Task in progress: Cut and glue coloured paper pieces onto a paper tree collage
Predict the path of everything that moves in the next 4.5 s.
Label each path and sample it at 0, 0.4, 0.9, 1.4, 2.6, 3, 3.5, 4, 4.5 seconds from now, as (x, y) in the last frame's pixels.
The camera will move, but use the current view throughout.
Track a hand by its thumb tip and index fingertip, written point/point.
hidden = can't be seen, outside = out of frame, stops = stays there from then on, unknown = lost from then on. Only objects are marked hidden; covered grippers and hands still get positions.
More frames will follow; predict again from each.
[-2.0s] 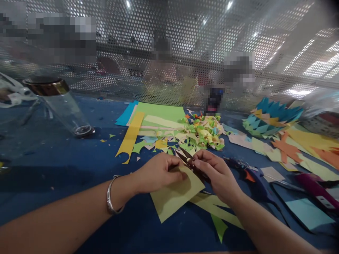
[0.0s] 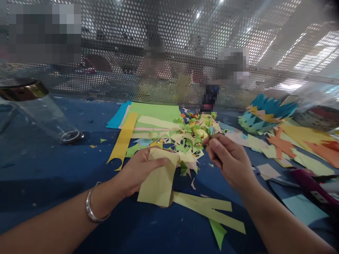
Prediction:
pale yellow-green paper sheet: (158, 179) (158, 187) (160, 188) (162, 190) (163, 198) (164, 199) (165, 201) (165, 205) (165, 207)
small dark thread snips: (209, 143) (194, 164) (194, 166) (193, 167) (194, 168) (194, 169) stops
left hand: (172, 160)/(171, 157) (176, 163)/(169, 166) (177, 165)/(171, 168) (177, 166)/(172, 169) (177, 167)/(171, 177) (179, 168)/(171, 178) (180, 169)/(174, 181) (181, 171)/(176, 182) (182, 173)/(179, 184)
right hand: (209, 140)/(204, 146) (188, 167)/(193, 174) (187, 168)/(195, 177) (187, 169)/(196, 178) (187, 170)/(194, 178) (186, 170)/(193, 179) (187, 172)/(196, 180) stops

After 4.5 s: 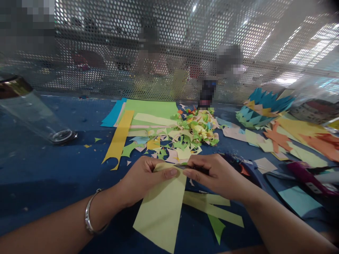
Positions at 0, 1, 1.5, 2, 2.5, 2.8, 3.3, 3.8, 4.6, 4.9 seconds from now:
pale yellow-green paper sheet: (163, 207) (164, 209) (165, 211) (166, 212) (165, 214) (165, 213) (165, 214) (170, 199) (174, 204) (173, 204)
left hand: (180, 171)/(177, 182) (181, 172)/(173, 185) (182, 172)/(173, 186) (182, 174)/(168, 187) (183, 175)/(167, 189) (182, 175)/(169, 189) (184, 176)/(168, 190) (176, 171)/(177, 178) (179, 172)/(179, 182) (179, 173)/(179, 182)

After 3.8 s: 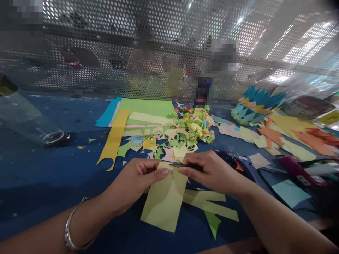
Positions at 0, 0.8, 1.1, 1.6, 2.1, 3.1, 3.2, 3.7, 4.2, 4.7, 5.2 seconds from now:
pale yellow-green paper sheet: (166, 198) (170, 202) (170, 203) (170, 213) (172, 215) (174, 210) (175, 210) (174, 211) (172, 211) (173, 215) (173, 214)
left hand: (171, 170)/(173, 176) (175, 170)/(174, 180) (174, 172)/(175, 181) (175, 174)/(176, 181) (178, 176)/(177, 186) (176, 173)/(177, 187) (176, 172)/(177, 186) (177, 175)/(179, 187) (178, 175)/(178, 189) stops

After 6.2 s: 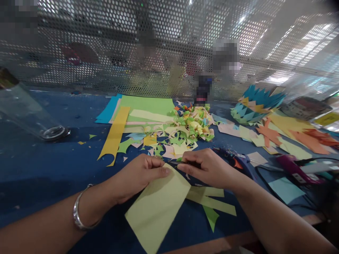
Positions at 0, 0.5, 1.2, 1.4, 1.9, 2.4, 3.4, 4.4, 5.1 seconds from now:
pale yellow-green paper sheet: (157, 207) (115, 186) stops
small dark thread snips: (185, 164) (188, 157) (200, 149) (199, 151) (196, 154) stops
thin pale yellow paper sliver: (162, 159) (137, 148) (151, 146) (156, 145) (168, 149) (171, 151) (173, 158) (175, 160) (175, 160)
left hand: (174, 170)/(171, 182) (131, 147)/(133, 146) (152, 147)/(149, 150) (160, 144)/(156, 144) (174, 149)/(165, 149) (174, 156)/(165, 155) (177, 158)/(170, 154) (178, 161)/(171, 158) (179, 163)/(173, 159)
right hand: (178, 166)/(194, 172) (181, 162)/(193, 163) (192, 150)/(205, 155) (193, 152)/(205, 157) (188, 152)/(191, 147) (173, 171)/(168, 169) (175, 160)/(176, 160) (175, 163)/(180, 158) (174, 165)/(179, 160)

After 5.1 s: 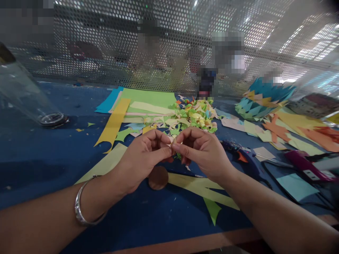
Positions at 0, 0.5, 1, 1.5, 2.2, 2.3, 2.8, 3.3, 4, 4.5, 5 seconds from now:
thin pale yellow paper sliver: (172, 145) (173, 145) (174, 142) (174, 142) (175, 141) (174, 141) (161, 132) (162, 132) (167, 142) (168, 146) (165, 156)
thin blue stick tool: hidden hidden hidden hidden hidden (192, 176) (192, 176) (187, 162) (180, 144) (179, 146) (180, 148)
left hand: (176, 148)/(170, 144) (177, 147)/(171, 142) (178, 152)/(170, 141) (178, 152)/(171, 142) (179, 151)/(173, 142) (178, 149)/(172, 140) (166, 134)/(162, 130) (167, 134)/(163, 131) (172, 145)/(170, 144) (173, 147)/(172, 147) (175, 142)/(170, 154)
right hand: (171, 149)/(177, 145) (171, 149)/(178, 144) (172, 147)/(180, 140) (174, 144)/(180, 138) (176, 145)/(182, 138) (182, 139)/(188, 134) (188, 145)/(190, 148) (190, 171)/(189, 174) (195, 154)/(196, 153) (196, 154)/(196, 154) (195, 159)/(196, 161)

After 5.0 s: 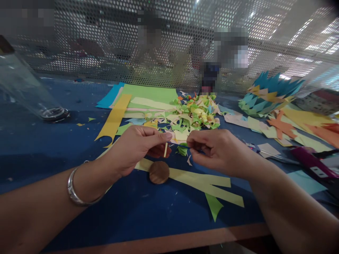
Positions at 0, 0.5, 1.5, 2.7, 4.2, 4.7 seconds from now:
thin pale yellow paper sliver: (166, 149) (170, 154) (166, 149) (165, 158) (168, 148) (164, 134)
thin blue stick tool: (181, 141) (182, 144) (181, 146) (180, 152) (181, 149) (181, 143)
left hand: (175, 135)/(170, 147) (174, 146)/(169, 157) (171, 144)/(170, 146) (174, 152)/(167, 160) (172, 155)/(172, 140) (166, 134)/(163, 131)
right hand: (196, 153)/(197, 154) (197, 153)/(197, 154) (190, 152)/(194, 156) (188, 157)/(196, 162) (186, 155)/(196, 160) (189, 150)/(203, 156)

